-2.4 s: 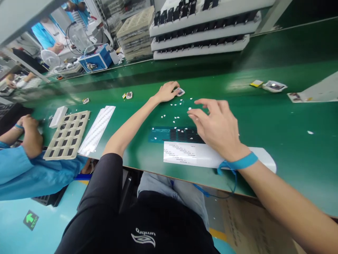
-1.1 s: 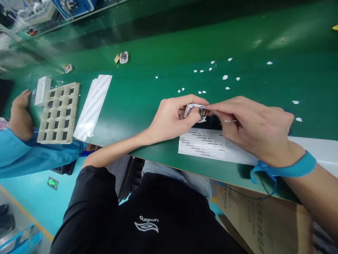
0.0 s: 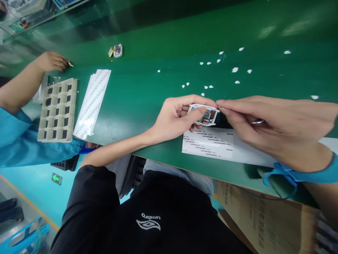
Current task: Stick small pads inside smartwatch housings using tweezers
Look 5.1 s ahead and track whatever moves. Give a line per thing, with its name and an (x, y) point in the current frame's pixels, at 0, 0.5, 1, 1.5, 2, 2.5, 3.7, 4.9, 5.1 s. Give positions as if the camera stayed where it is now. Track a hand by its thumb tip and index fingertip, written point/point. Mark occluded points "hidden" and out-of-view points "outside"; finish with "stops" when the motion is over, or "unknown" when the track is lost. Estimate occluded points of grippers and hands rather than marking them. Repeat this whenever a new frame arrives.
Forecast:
metal tweezers: (257, 122) (259, 117) (243, 122) (229, 130) (248, 107) (247, 111) (262, 105) outside (325, 136)
white smartwatch housing with battery: (204, 115) (203, 116) (203, 116) (205, 116) (208, 119) (206, 118) (207, 121) (209, 141) (209, 140)
left hand: (212, 107)/(215, 110) (207, 109)/(215, 111) (201, 115)/(202, 109) (215, 116)/(198, 116) (213, 117)/(206, 116) unknown
right hand: (225, 111)/(215, 106) (222, 110)/(215, 107) (231, 107)/(214, 106) (227, 118)/(208, 104) (209, 114)/(206, 117) (209, 116)/(202, 113) (219, 104)/(211, 110) (305, 121)/(275, 134) (291, 124)/(262, 142)

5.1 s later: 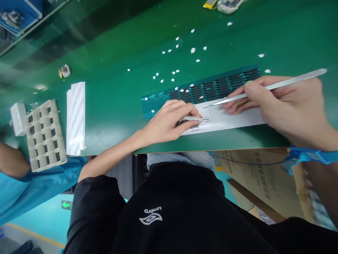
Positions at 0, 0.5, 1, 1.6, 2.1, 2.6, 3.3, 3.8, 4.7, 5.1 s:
metal tweezers: (269, 87) (273, 87) (244, 60) (222, 77) (224, 82) (214, 87) (204, 92) (218, 88) (220, 102) (217, 110)
white smartwatch housing with battery: (190, 121) (195, 122) (174, 99) (168, 100) (170, 99) (158, 75) (167, 119) (166, 121) (163, 76) (160, 80)
left hand: (200, 122)/(198, 120) (198, 125)/(203, 114) (186, 104)/(193, 90) (189, 110)/(197, 93) (182, 107)/(195, 96) (159, 68)/(169, 65) (166, 125)/(170, 122) (166, 125)/(171, 124) (164, 77)/(170, 79) (164, 78)/(165, 92)
right hand: (242, 86)/(232, 108) (243, 88)/(234, 104) (216, 56)/(219, 76) (204, 71)/(205, 89) (202, 75)/(199, 93) unknown

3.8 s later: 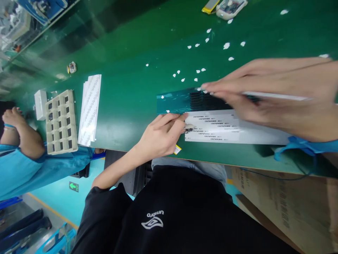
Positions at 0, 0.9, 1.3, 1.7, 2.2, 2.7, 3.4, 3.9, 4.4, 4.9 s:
metal tweezers: (256, 94) (258, 111) (252, 121) (246, 116) (254, 103) (261, 100) (258, 105) (245, 102) (233, 100) (224, 116)
white smartwatch housing with battery: (187, 128) (190, 75) (186, 78) (188, 83) (190, 77) (189, 76) (129, 36) stops
white smartwatch housing with battery: (231, 8) (231, 8) (231, 8) (231, 8) (231, 8) (231, 8) (189, 25) (208, 50) (210, 87) (204, 92)
left hand: (181, 129)/(186, 128) (187, 75)/(193, 78) (187, 76)/(184, 92) (190, 81)/(187, 91) (194, 78)/(193, 78) (194, 84)/(186, 80) (182, 37)/(186, 27) (207, 51)/(208, 48) (209, 85)/(216, 83) (208, 91)/(214, 87)
right hand: (223, 97)/(205, 93) (241, 113)/(222, 95) (235, 122)/(215, 106) (242, 120)/(214, 104) (232, 105)/(216, 87) (225, 88)/(212, 81) (225, 87)/(210, 84) (251, 64)/(236, 60) (216, 89)/(218, 80) (212, 92)/(215, 85)

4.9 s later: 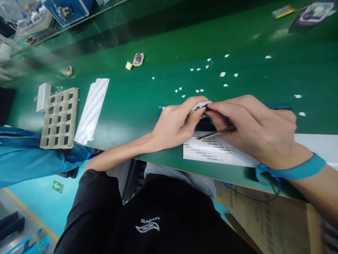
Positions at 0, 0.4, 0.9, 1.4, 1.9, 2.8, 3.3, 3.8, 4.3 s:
metal tweezers: (217, 133) (222, 137) (215, 134) (212, 138) (220, 132) (222, 122) (238, 118) hidden hidden
white smartwatch housing with battery: (201, 109) (200, 110) (196, 115) (195, 121) (194, 111) (199, 114) (211, 115) (211, 122) (199, 112)
left hand: (205, 108)/(210, 106) (204, 107)/(213, 106) (203, 114)/(209, 115) (198, 127)/(212, 119) (199, 112)/(204, 109) (199, 113)/(208, 109) (205, 110)/(207, 106) (206, 113)/(210, 104) (203, 107)/(204, 102)
right hand: (208, 110)/(211, 104) (212, 111)/(211, 109) (211, 117)/(210, 119) (211, 117)/(208, 118) (205, 117)/(204, 113) (218, 106)/(209, 104) (221, 103)/(211, 105) (222, 106)/(205, 104) (239, 91)/(216, 91)

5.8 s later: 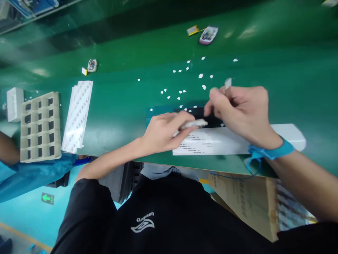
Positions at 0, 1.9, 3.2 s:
metal tweezers: (228, 88) hidden (232, 114)
white smartwatch housing with battery: (194, 124) (189, 159) (182, 147)
left hand: (196, 128)/(195, 125) (193, 169)/(199, 149) (179, 145)/(186, 142)

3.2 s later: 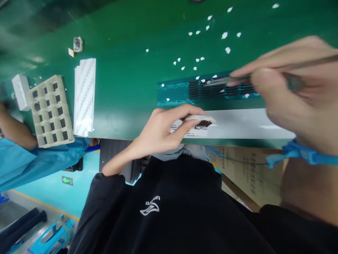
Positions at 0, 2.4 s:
metal tweezers: (272, 72) (218, 94)
white smartwatch housing with battery: (201, 122) (173, 58)
left hand: (198, 119)/(205, 117) (178, 56)/(160, 75)
right hand: (247, 69)/(221, 80) (216, 95)/(192, 88)

